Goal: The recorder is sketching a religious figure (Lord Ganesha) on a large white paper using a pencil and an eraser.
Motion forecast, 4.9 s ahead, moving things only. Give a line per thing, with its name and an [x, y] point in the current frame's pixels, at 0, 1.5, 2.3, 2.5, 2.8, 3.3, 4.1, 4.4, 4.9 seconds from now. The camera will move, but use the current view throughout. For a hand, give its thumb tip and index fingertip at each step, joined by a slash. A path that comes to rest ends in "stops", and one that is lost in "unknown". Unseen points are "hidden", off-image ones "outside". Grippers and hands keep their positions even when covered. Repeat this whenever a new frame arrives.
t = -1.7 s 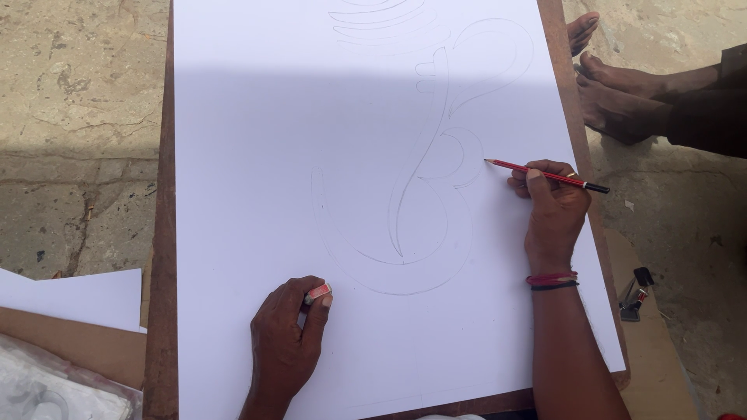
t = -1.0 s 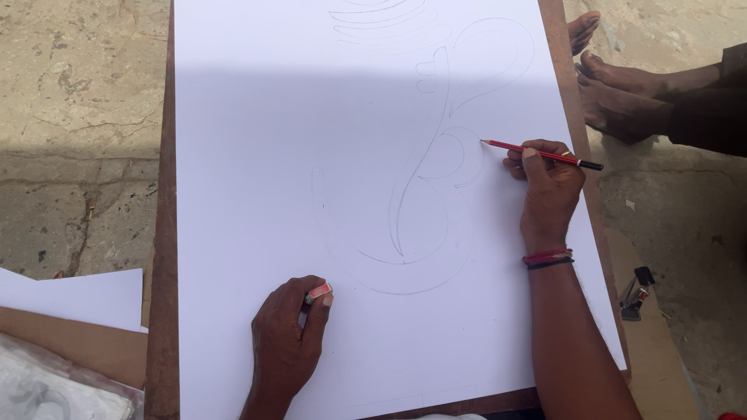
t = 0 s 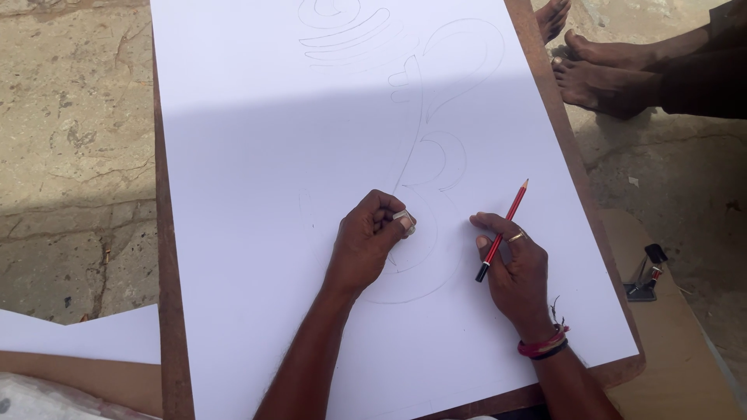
red pencil with black end: [502, 231] [489, 220] [494, 221] [493, 222] [490, 224] [487, 226] [405, 246] [531, 243] [548, 330]
small white eraser: [405, 222] [459, 170] [445, 183] [445, 182] [459, 174] [446, 125] [204, 299] [200, 300] [192, 299]
left hand: [407, 218]/[407, 211] [454, 166]/[454, 164] [437, 178]/[434, 183] [440, 179]/[437, 183] [457, 172]/[452, 173] [446, 126]/[438, 129] [202, 305]/[190, 297] [202, 307]/[192, 297] [196, 305]/[185, 295]
right hand: [481, 234]/[480, 216] [467, 234]/[483, 191] [470, 235]/[487, 192] [469, 236]/[486, 193] [467, 237]/[484, 195] [466, 237]/[483, 195] [395, 266]/[396, 244] [509, 244]/[503, 226] [521, 363]/[533, 308]

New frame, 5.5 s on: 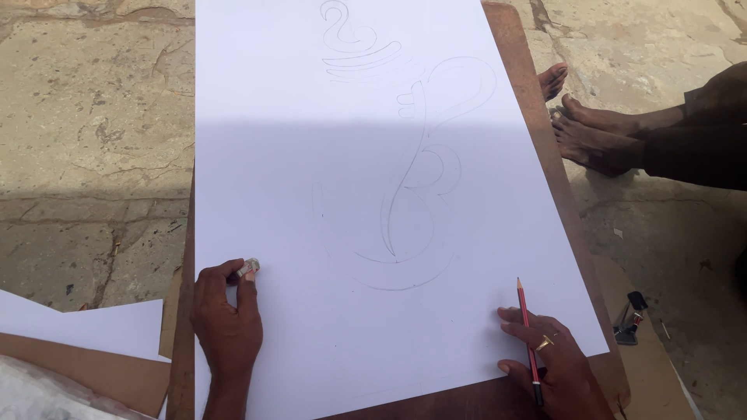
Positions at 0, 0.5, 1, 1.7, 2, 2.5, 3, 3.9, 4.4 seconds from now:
red pencil with black end: [529, 342] [508, 207] [499, 204] [504, 201] [505, 200] [502, 202] [501, 203] [504, 209] [509, 214]
small white eraser: [249, 268] [248, 265] [250, 265] [331, 191] hidden hidden hidden hidden hidden
left hand: [246, 274]/[239, 268] [248, 272]/[243, 265] [248, 272]/[244, 265] [326, 190]/[329, 174] [365, 141]/[372, 121] stops
right hand: [501, 363]/[506, 325] [494, 203]/[487, 198] [481, 201]/[475, 198] [486, 200]/[481, 196] [486, 199]/[481, 195] [484, 199]/[478, 196] [485, 201]/[478, 197] [487, 207]/[481, 203] [491, 211]/[485, 207]

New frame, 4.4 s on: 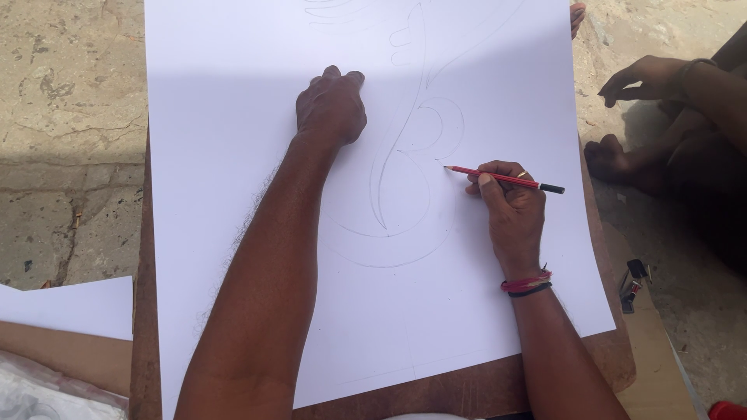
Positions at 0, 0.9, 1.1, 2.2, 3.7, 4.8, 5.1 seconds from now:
red pencil with black end: [504, 178] [517, 193] [518, 197] [524, 219] [409, 363] [462, 264] [426, 242]
small white eraser: hidden hidden hidden hidden [292, 155] [303, 246] [292, 226]
left hand: [347, 104]/[355, 81] [349, 104]/[358, 77] [347, 104]/[357, 78] [347, 100]/[357, 73] [292, 157]/[294, 138] [304, 249]/[302, 248] [289, 228]/[294, 205]
right hand: [485, 176]/[479, 171] [496, 190]/[488, 186] [497, 193]/[491, 189] [502, 215]/[496, 209] [389, 376]/[379, 355] [434, 273]/[433, 246] [401, 263]/[397, 231]

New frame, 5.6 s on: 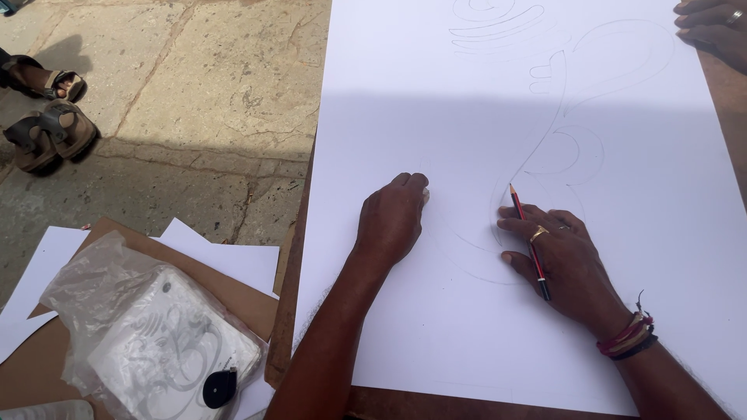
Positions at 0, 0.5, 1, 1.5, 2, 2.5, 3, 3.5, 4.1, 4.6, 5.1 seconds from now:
red pencil with black end: [530, 241] [527, 240] [528, 239] [529, 238] [527, 239] [525, 241] [457, 288] [657, 114] outside hidden hidden
small white eraser: [425, 195] [433, 231] [436, 232] [427, 170] [429, 217] [458, 260] [354, 276] [369, 294] [301, 263] [325, 264] [283, 255]
large white paper with sketch: [514, 173] [514, 173] [514, 173] [514, 173] [514, 173] [514, 173] [514, 173] [514, 173] [483, 165] [465, 150] [475, 154]
left hand: [423, 194]/[421, 190] [431, 232]/[421, 239] [436, 232]/[426, 237] [426, 170]/[419, 172] [425, 217]/[418, 221] [454, 265]/[447, 266] [357, 282]/[356, 273] [366, 298]/[362, 284] [305, 267]/[301, 260] [324, 264]/[318, 261] [285, 260]/[286, 249]
right hand: [505, 257]/[505, 225] [504, 256]/[502, 224] [504, 253]/[503, 222] [506, 251]/[504, 222] [503, 252]/[502, 223] [502, 255]/[501, 225] [439, 313]/[443, 251] [603, 133]/[643, 97] [684, 59]/[674, 46] unknown

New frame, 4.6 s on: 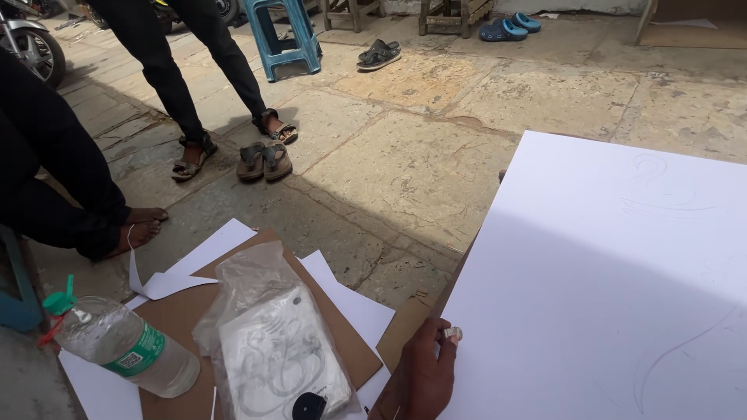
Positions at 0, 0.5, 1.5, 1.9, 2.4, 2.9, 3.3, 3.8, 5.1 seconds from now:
red pencil with black end: hidden hidden outside outside outside outside outside [601, 337] [594, 371]
small white eraser: [453, 334] [415, 308] [430, 310] [432, 313] [418, 308] [427, 317] [431, 322] stops
large white paper with sketch: [642, 292] [646, 300] [653, 313] [652, 307] [657, 315] [651, 314] [661, 315] [666, 324] [661, 323]
large brown drawing board: [648, 303] [648, 303] [742, 316] [720, 307] [708, 315] [688, 315] [674, 318] [671, 325] [666, 326]
left hand: [453, 333]/[446, 328] [417, 313]/[419, 305] [432, 315]/[433, 307] [434, 317]/[435, 309] [421, 313]/[420, 301] [430, 321]/[428, 310] [432, 325]/[431, 312] [431, 329]/[431, 315] [429, 332]/[430, 315]

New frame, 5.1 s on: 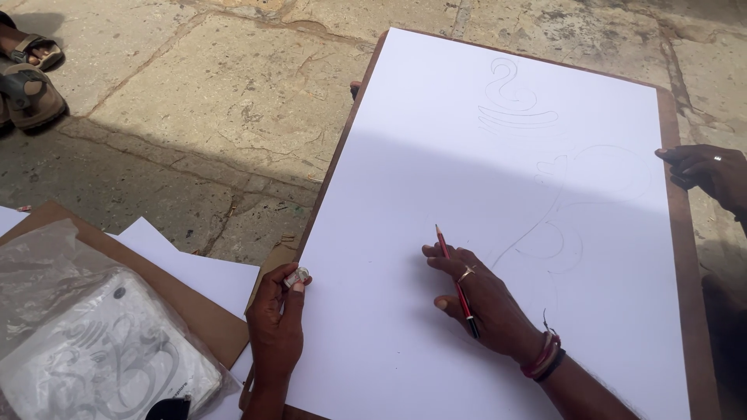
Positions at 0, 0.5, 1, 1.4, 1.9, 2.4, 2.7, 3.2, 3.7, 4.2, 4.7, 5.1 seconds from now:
red pencil with black end: [456, 281] [492, 188] [358, 402] [577, 331] [597, 329] [612, 336] [606, 351] [601, 370] [604, 372] [538, 319] [680, 315] [645, 317]
small white eraser: [296, 278] [282, 280] [269, 277] [489, 398] [486, 388] stops
left hand: [300, 284]/[298, 266] [286, 288]/[286, 272] [276, 293]/[276, 274] [483, 395]/[471, 379] [598, 279]/[578, 227] [396, 146]/[357, 120] [616, 248]/[595, 197] [546, 160]/[516, 124] [332, 133]/[292, 119] [471, 283]/[450, 225] [342, 257]/[311, 216] [441, 341]/[432, 310]
right hand: [440, 300]/[435, 260] [463, 225]/[481, 168] [378, 378]/[367, 342] [547, 320]/[549, 302] [563, 327]/[590, 297] [579, 335]/[609, 306] [574, 348]/[602, 320] [567, 367]/[597, 341] [566, 375]/[596, 351] [507, 340]/[535, 282] [645, 309]/[678, 274] [633, 302]/[617, 283]

